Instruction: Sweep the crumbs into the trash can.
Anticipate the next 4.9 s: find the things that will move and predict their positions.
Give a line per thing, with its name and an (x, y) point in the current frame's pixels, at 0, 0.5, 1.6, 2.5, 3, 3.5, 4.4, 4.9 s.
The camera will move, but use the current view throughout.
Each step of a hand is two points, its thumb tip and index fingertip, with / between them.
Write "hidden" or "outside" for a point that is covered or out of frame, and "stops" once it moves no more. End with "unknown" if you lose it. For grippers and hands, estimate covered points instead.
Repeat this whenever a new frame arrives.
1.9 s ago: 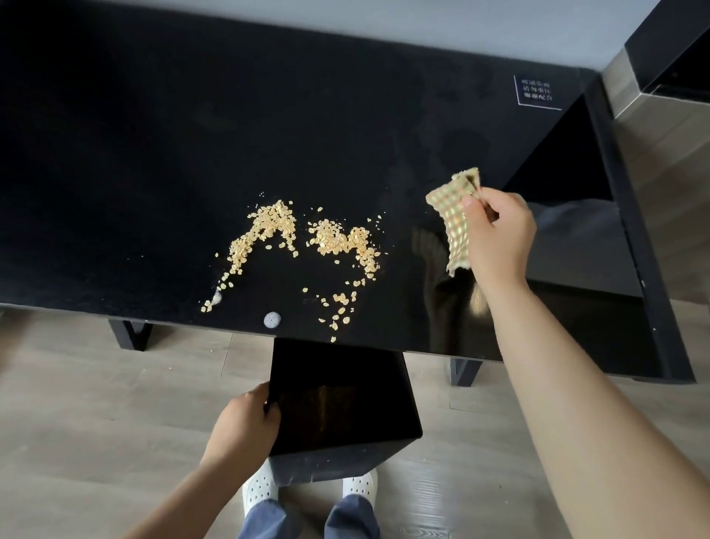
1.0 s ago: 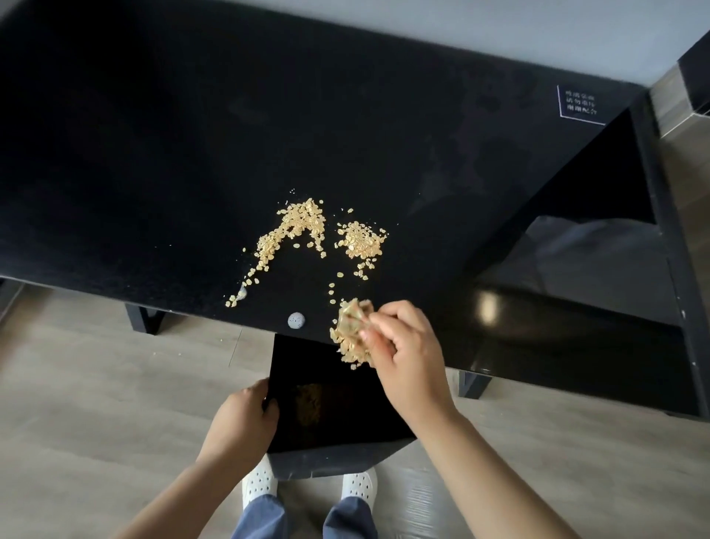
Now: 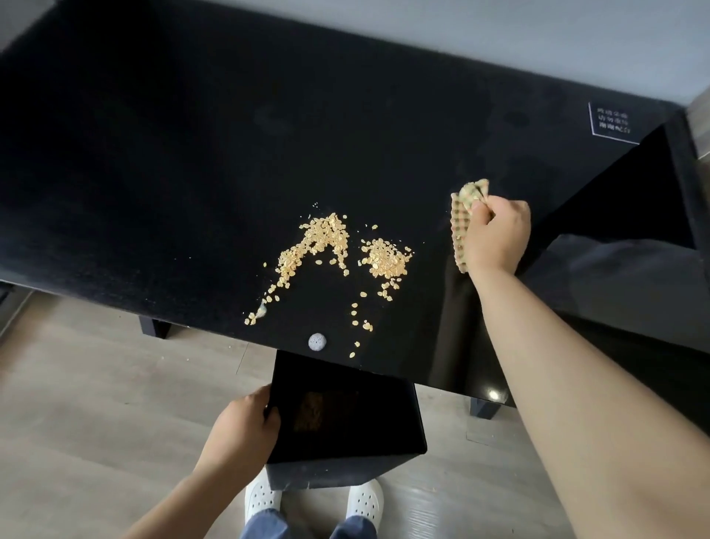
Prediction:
black square trash can: (345, 420) (340, 419) (309, 416) (267, 427) (276, 413) (271, 404) (288, 420) (263, 412)
yellow-green checkered cloth: (464, 218) (365, 290) (397, 220) (268, 397) (361, 228) (286, 237) (392, 302) (268, 277)
oat crumbs: (336, 251) (322, 253) (279, 263) (279, 263) (279, 263) (260, 284) (256, 434) (224, 434)
left hand: (268, 406)/(283, 392) (263, 407)/(276, 393) (232, 408)/(244, 395) (209, 416)/(223, 399) (196, 408)/(210, 393) (192, 398)/(205, 383) (206, 414)/(214, 410) (181, 417)/(192, 411)
right hand: (486, 201)/(478, 209) (379, 295)/(379, 290) (410, 203)/(404, 212) (278, 383)/(279, 375) (382, 203)/(375, 214) (294, 227)/(294, 229) (410, 281)/(410, 273) (279, 280)/(282, 272)

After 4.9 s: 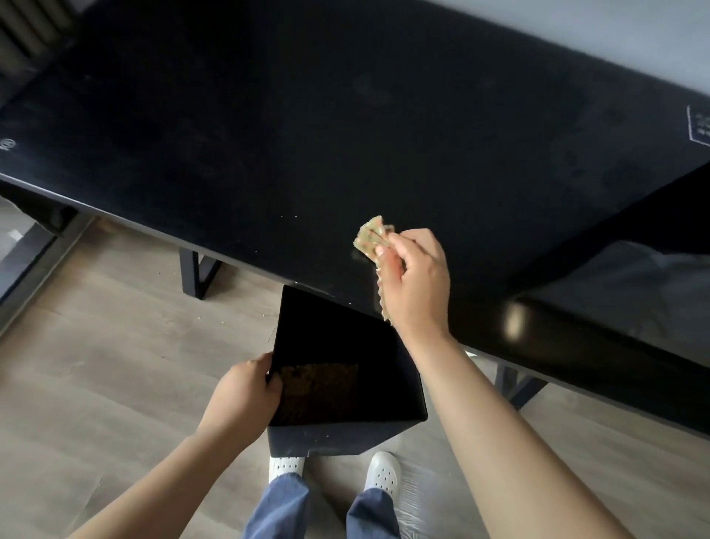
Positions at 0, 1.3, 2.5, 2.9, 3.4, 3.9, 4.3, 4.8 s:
black square trash can: (344, 374) (271, 350) (340, 385) (306, 367) (257, 350) (243, 350) (320, 379) (319, 369)
yellow-green checkered cloth: (374, 244) (241, 256) (432, 337) (382, 321) (295, 290) (271, 339) (398, 355) (375, 297)
oat crumbs: (318, 389) (244, 365) (323, 405) (289, 387) (244, 370) (225, 373) (290, 399) (303, 388)
left hand: (270, 369)/(277, 365) (200, 351)/(213, 339) (270, 376)/(280, 372) (238, 362)/(250, 355) (199, 347)/(210, 347) (185, 348)/(198, 344) (243, 371)/(254, 364) (257, 360)/(268, 354)
right hand: (388, 248)/(386, 241) (251, 240)/(253, 240) (448, 336)/(460, 326) (388, 324)/(399, 314) (300, 294)/(310, 284) (280, 331)/(286, 326) (420, 351)/(431, 340) (383, 291)/(394, 293)

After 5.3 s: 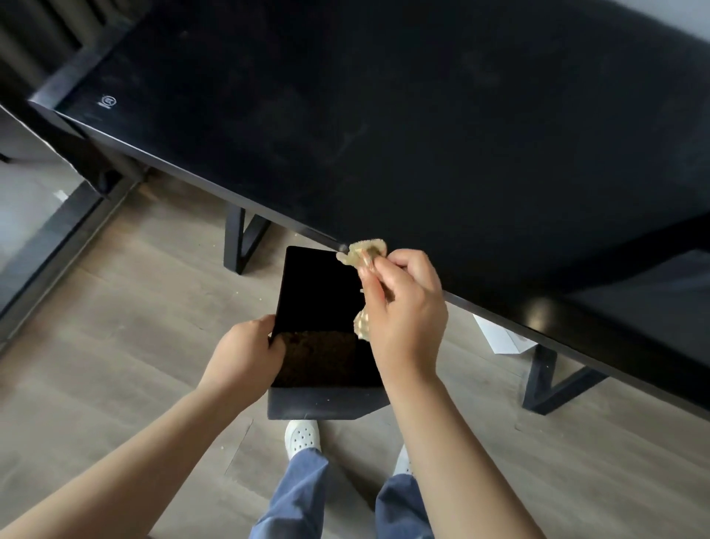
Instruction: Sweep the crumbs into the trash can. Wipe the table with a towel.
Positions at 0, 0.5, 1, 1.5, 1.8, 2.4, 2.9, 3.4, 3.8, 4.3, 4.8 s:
black square trash can: (330, 336) (337, 347) (407, 404) (474, 458) (467, 455) (461, 384) (463, 346) (452, 357) stops
yellow-green checkered cloth: (363, 267) (372, 344) (495, 459) outside outside (502, 468) (484, 446) (517, 502) outside hidden outside
oat crumbs: (318, 358) (327, 370) (392, 434) (473, 484) (465, 472) (456, 403) (458, 359) (466, 361) (466, 361) (466, 361) hidden
left hand: (272, 332)/(276, 336) (282, 342)/(290, 341) (346, 399)/(353, 384) (441, 459)/(444, 440) (443, 451)/(444, 435) (433, 386)/(436, 377) (435, 347)/(437, 338) (476, 413)/(476, 379) outside unknown
right hand: (368, 266)/(371, 265) (383, 329)/(384, 323) (537, 452)/(536, 446) outside outside (529, 466)/(528, 462) (508, 441)/(506, 441) (551, 501)/(550, 499) outside unknown

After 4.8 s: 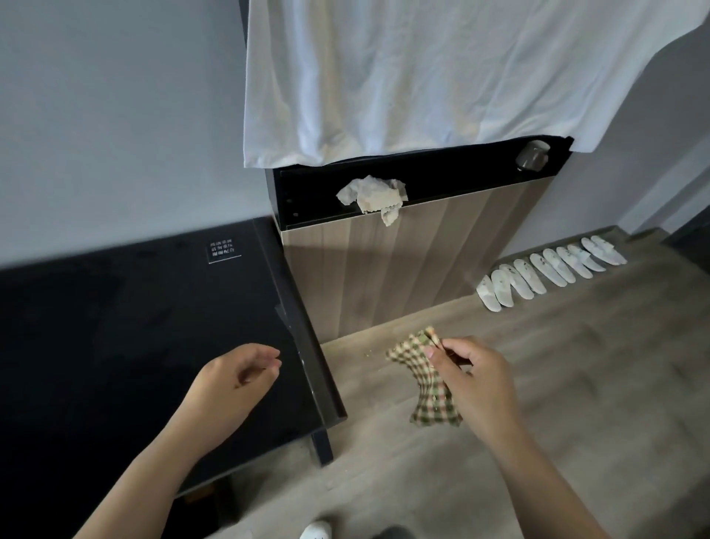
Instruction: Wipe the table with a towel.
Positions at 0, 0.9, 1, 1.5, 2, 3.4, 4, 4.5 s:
yellow-green checkered cloth: (427, 378) (346, 219) (335, 215) (311, 211) stops
light gray towel: (374, 197) (374, 197) (374, 197) (371, 192) (363, 223) (255, 269) (260, 265) (255, 311)
left hand: (277, 369)/(283, 354) (328, 268)/(326, 261) (323, 263)/(321, 257) (333, 268)/(331, 263) (340, 284)/(339, 281) (207, 326)/(209, 319) (216, 317)/(206, 310) (214, 327)/(202, 319)
right hand: (427, 348)/(428, 342) (348, 199)/(356, 207) (337, 194)/(340, 201) (372, 198)/(368, 192) (377, 209)/(379, 207) (256, 285)/(252, 263) (257, 251)/(267, 247) (258, 299)/(257, 301)

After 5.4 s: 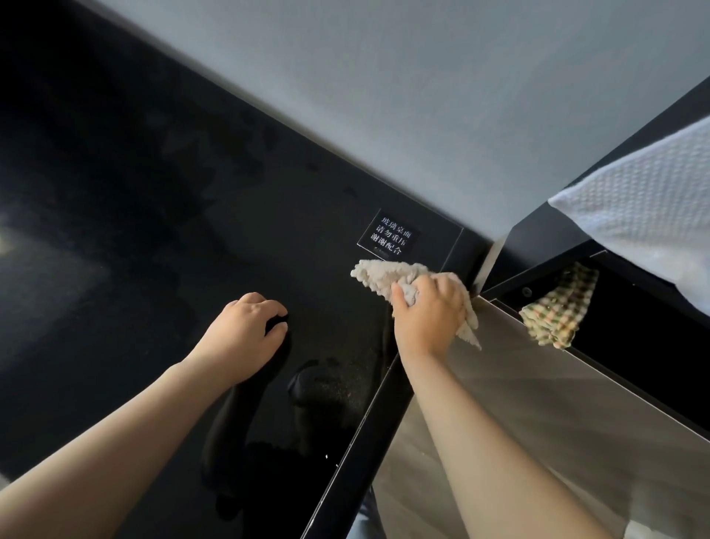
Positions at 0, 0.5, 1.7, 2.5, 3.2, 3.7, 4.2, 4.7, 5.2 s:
light gray towel: (405, 283) (432, 233) (382, 315) (335, 401) (294, 508) outside (254, 533) outside outside
left hand: (285, 318)/(288, 305) (321, 321)/(309, 275) (324, 340)/(308, 281) (268, 413)/(271, 347) (216, 457)/(236, 403) outside/(172, 476) outside/(160, 481) outside/(156, 487) outside/(148, 492)
right hand: (397, 286)/(410, 290) (438, 235)/(453, 228) (395, 313)/(401, 310) (350, 395)/(354, 394) (313, 500)/(311, 510) outside outside outside outside

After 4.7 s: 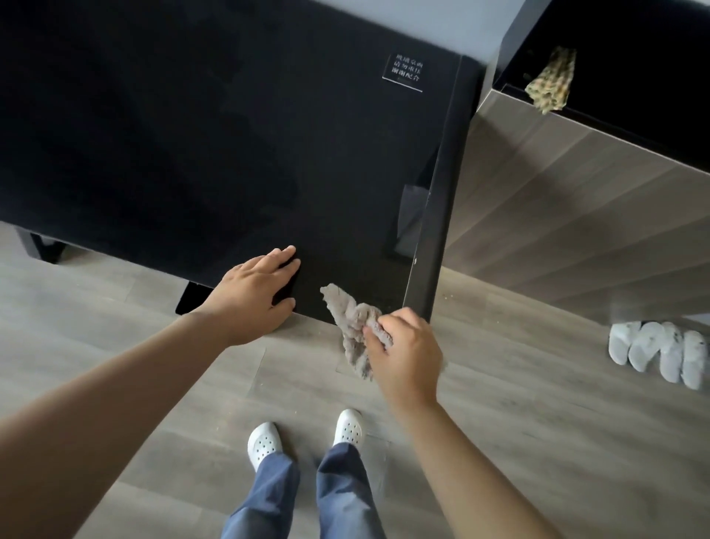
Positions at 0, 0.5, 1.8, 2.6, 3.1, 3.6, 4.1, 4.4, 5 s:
light gray towel: (356, 325) (338, 345) (423, 139) (427, 48) (416, 84) (411, 38) (384, 104) (413, 35) (378, 118)
left hand: (295, 293)/(299, 251) (286, 291)/(294, 258) (337, 130)/(334, 116) (327, 101)/(322, 83) stops
right hand: (367, 331)/(376, 335) (348, 335)/(354, 341) (427, 140)/(433, 159) (447, 34)/(447, 35) (425, 84)/(426, 87) (424, 24)/(424, 29) (393, 99)/(393, 98) (430, 22)/(428, 27) (389, 117)/(390, 117)

